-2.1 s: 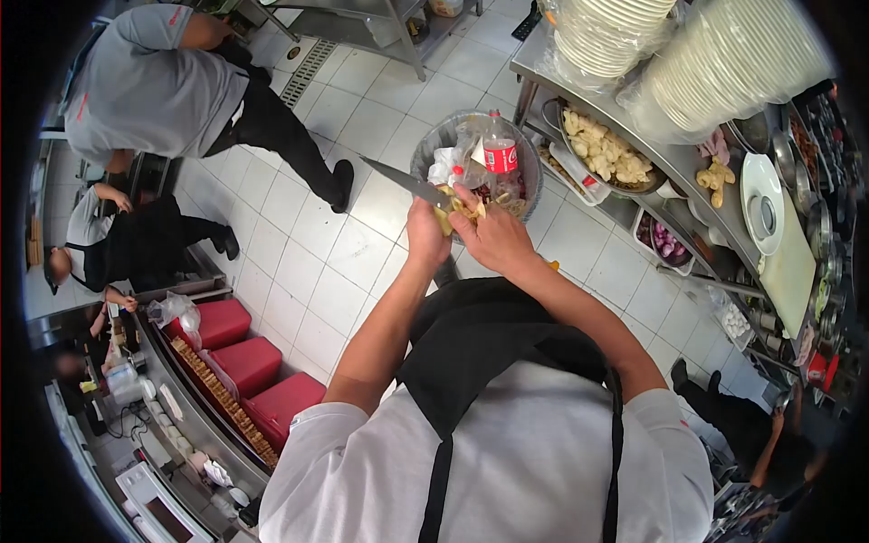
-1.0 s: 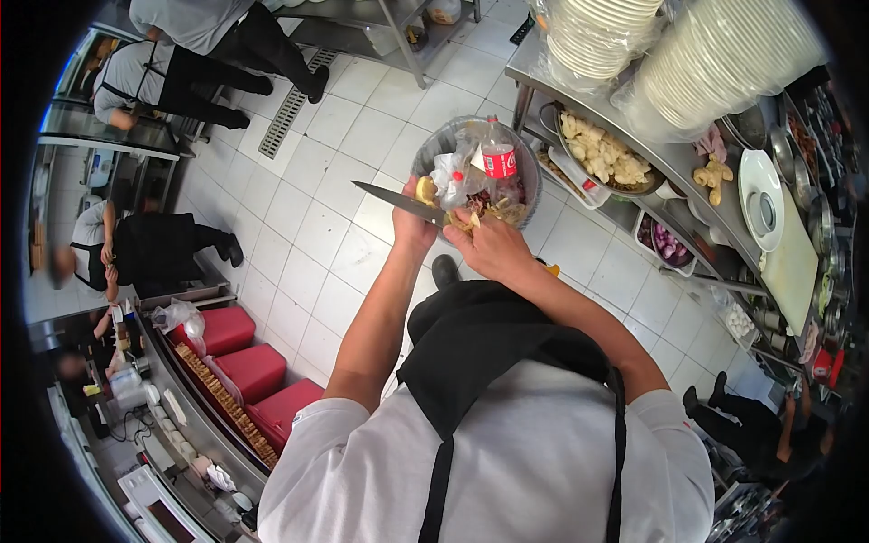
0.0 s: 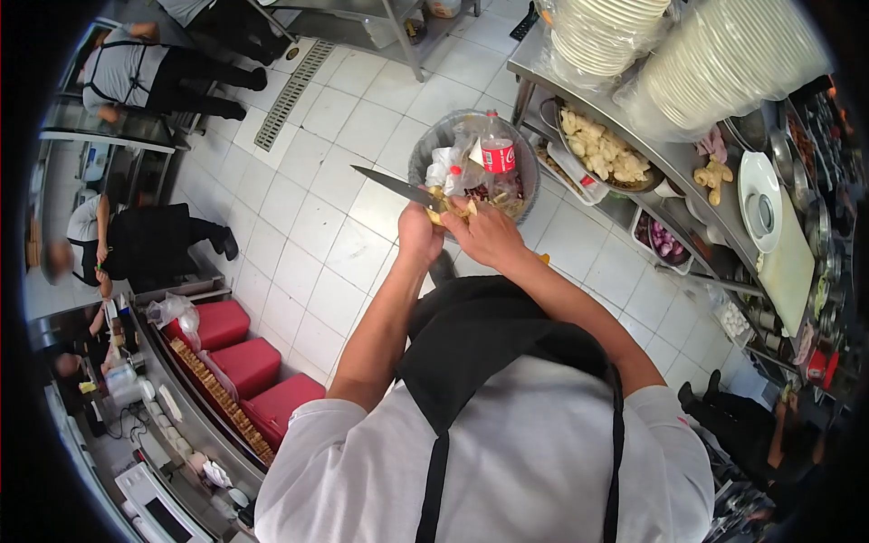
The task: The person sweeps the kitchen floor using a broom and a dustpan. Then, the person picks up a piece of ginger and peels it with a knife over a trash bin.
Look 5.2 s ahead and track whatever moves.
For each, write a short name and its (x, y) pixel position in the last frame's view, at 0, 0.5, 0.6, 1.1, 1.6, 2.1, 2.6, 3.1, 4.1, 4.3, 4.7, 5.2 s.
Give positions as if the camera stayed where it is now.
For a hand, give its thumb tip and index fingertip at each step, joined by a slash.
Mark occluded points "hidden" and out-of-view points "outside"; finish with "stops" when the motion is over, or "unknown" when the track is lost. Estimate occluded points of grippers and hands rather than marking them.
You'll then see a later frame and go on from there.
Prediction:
large knife with orange handle: (432, 201) (438, 184) (442, 181) (431, 208) (440, 185) (436, 205) (438, 194) (445, 181) (467, 180) (460, 187) (453, 201) (446, 195)
piece of ginger: (436, 208) (442, 216) (434, 214) (423, 196) (433, 209) (431, 193) (432, 210) (447, 214) (437, 203) (441, 203) (442, 209) (429, 201)
left hand: (418, 189)/(436, 185) (423, 198)/(442, 200) (417, 196)/(438, 200) (407, 182)/(429, 183) (420, 192)/(439, 198) (418, 177)/(434, 181) (419, 188)/(437, 188) (433, 190)/(453, 196) (423, 185)/(439, 180) (431, 188)/(448, 183) (430, 186)/(449, 186) (449, 198)/(439, 190)
right hand: (449, 217)/(457, 200) (453, 201)/(463, 197) (457, 199)/(465, 200) (449, 221)/(457, 204) (459, 200)/(466, 201) (456, 220)/(465, 208) (458, 208)/(466, 204) (463, 203)/(472, 188) (489, 217)/(511, 218) (491, 216)/(511, 224) stops

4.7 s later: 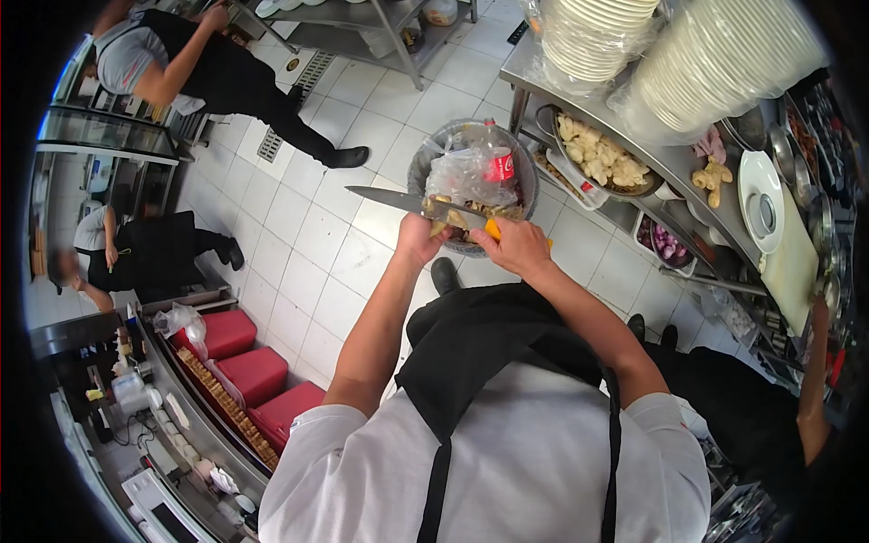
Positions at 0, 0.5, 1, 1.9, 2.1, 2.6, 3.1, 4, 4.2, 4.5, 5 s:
large knife with orange handle: (448, 213) (440, 208) (438, 218) (454, 194) (444, 218) (469, 198) (466, 205) (443, 196) (446, 205) (442, 219) (437, 219)
piece of ginger: (439, 221) (425, 214) (425, 209) (430, 212) (431, 204) (425, 212) (414, 212) (419, 209) (423, 210) (416, 204) (403, 199)
left hand: (426, 199)/(444, 198) (444, 211)/(435, 203) (442, 210)/(432, 203) (441, 211)/(433, 208) (442, 208)/(434, 202) (439, 210)/(429, 209) (433, 206)/(424, 211) (403, 200)/(419, 193) (411, 204)/(427, 192) (404, 199)/(417, 185) (390, 194)/(399, 182)
right hand: (476, 233)/(500, 234) (480, 232)/(503, 236) (471, 237)/(495, 238) (496, 226)/(514, 237) (483, 237)/(505, 244) (502, 228)/(519, 241) (498, 233)/(515, 248) (485, 228)/(501, 244) (483, 234)/(501, 245) (480, 243)/(501, 251) (470, 242)/(494, 250)

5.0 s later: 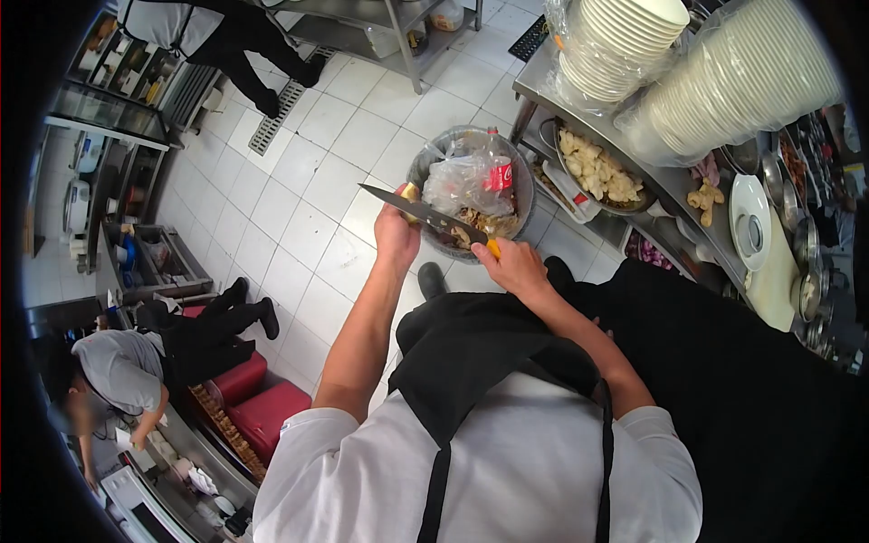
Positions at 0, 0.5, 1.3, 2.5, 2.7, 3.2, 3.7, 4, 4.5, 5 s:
large knife with orange handle: (445, 223) (425, 221) (387, 253) (425, 200) (391, 196) (441, 200) (475, 190) (490, 197) (480, 202) (454, 218)
piece of ginger: (410, 201) (398, 208) (372, 235) (379, 180) (382, 175) (397, 177) (441, 177) (437, 181) (420, 200) (396, 206)
left hand: (398, 195)/(407, 183) (388, 198)/(401, 190) (362, 230)/(373, 225) (382, 173)/(391, 179) (387, 161)/(394, 167) (401, 167)/(407, 175) (441, 167)/(454, 174) (436, 168)/(448, 174) (416, 183)/(428, 188) (404, 201)/(409, 199)
right hand: (478, 248)/(498, 257) (446, 241)/(469, 253) (406, 288)/(433, 297) (423, 238)/(438, 265) (393, 235)/(411, 259) (439, 242)/(449, 269) (490, 225)/(500, 248) (508, 233)/(515, 254) (492, 238)/(504, 258) (467, 259)/(468, 284)

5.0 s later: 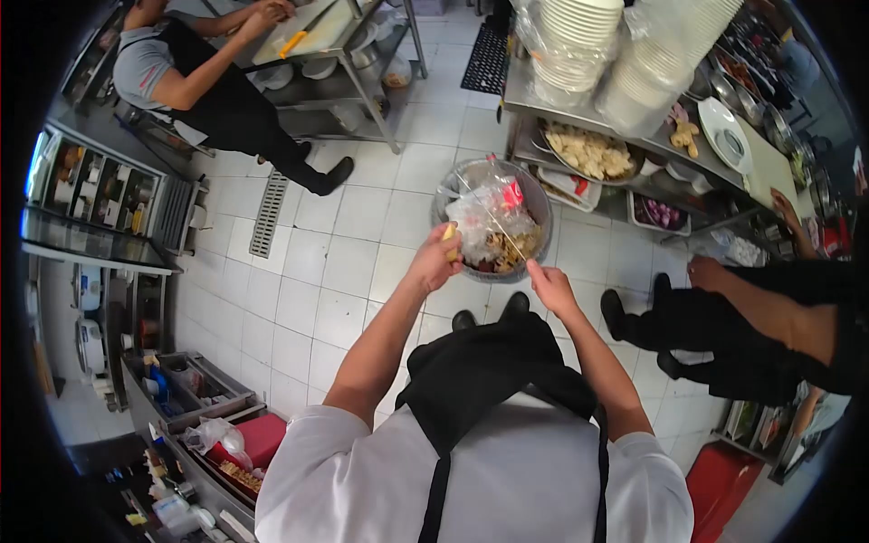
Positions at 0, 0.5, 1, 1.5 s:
large knife with orange handle: (504, 233) (487, 247) (530, 248) (560, 282)
piece of ginger: (451, 240) (465, 238) (496, 279) (500, 256)
left hand: (457, 232)/(459, 231) (474, 245)/(468, 232) (498, 285)/(515, 253) (498, 265)/(506, 227)
right hand: (530, 262)/(536, 287) (517, 273)/(530, 288) (538, 281)/(558, 281) (570, 309)/(588, 306)

